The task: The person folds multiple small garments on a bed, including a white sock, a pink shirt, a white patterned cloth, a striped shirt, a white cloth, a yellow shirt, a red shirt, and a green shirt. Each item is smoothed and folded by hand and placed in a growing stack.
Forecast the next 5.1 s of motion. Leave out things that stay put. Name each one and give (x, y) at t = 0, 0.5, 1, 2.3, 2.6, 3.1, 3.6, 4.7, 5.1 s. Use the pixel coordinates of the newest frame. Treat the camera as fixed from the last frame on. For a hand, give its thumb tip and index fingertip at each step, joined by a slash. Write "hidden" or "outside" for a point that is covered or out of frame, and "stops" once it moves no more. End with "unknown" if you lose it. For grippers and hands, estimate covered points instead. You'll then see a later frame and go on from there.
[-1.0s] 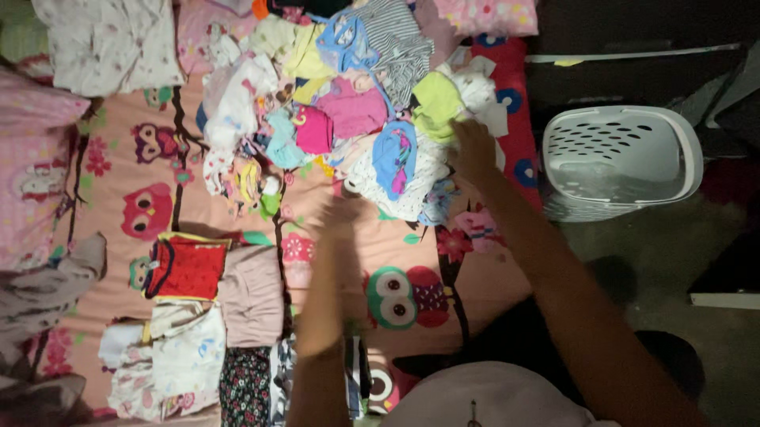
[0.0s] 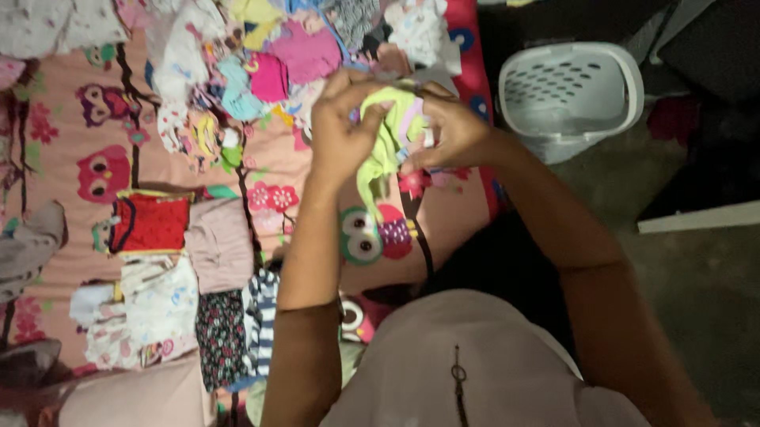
lime green baby shirt: (387, 140) (397, 138) (432, 154) (418, 189) (413, 159) (407, 168) (403, 171) (399, 179) (397, 176)
left hand: (384, 105)/(386, 89) (316, 93)/(321, 89) (434, 141)/(423, 99) (354, 183)/(356, 185) (317, 136)/(328, 144) (332, 211)/(330, 202) (340, 204)/(330, 210) (340, 225)/(330, 219) (359, 210)/(349, 197)
right hand: (409, 158)/(398, 111) (470, 138)/(466, 111) (446, 113)/(449, 107) (464, 180)/(467, 175) (486, 112)/(491, 117) (471, 181)/(481, 178) (464, 192)/(479, 197) (462, 200)/(469, 182) (452, 187)/(462, 170)

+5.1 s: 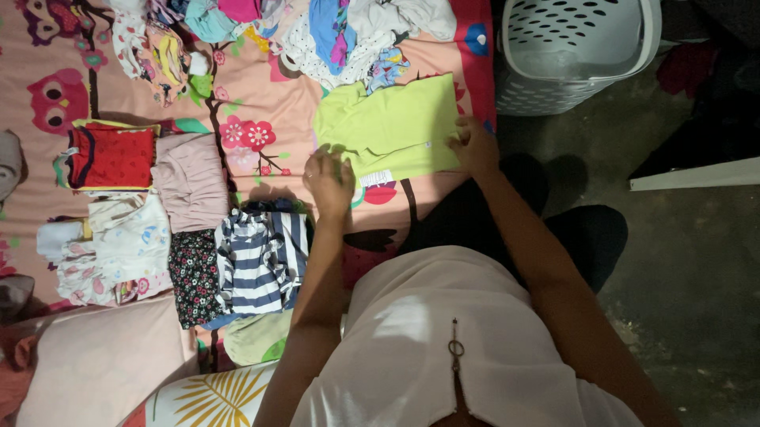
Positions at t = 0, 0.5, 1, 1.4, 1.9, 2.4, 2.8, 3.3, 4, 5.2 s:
lime green baby shirt: (387, 129) (391, 129) (390, 134) (393, 141) (392, 153) (390, 150) (386, 152) (391, 156) (354, 161) (355, 160)
left hand: (344, 167)/(334, 152) (384, 169)/(375, 143) (331, 132)/(302, 123) (348, 101)/(342, 89) (323, 159)/(326, 152) (323, 118)/(316, 117) (302, 113)/(303, 117) (389, 151)/(373, 128) (360, 143)/(367, 123) (356, 165)/(339, 149)
right hand: (447, 145)/(460, 126) (400, 174)/(396, 150) (440, 128)/(449, 99) (441, 95)/(449, 79) (463, 140)/(460, 130) (414, 132)/(408, 112) (408, 141)/(421, 114) (461, 133)/(471, 124) (389, 132)/(392, 123) (379, 154)/(387, 133)

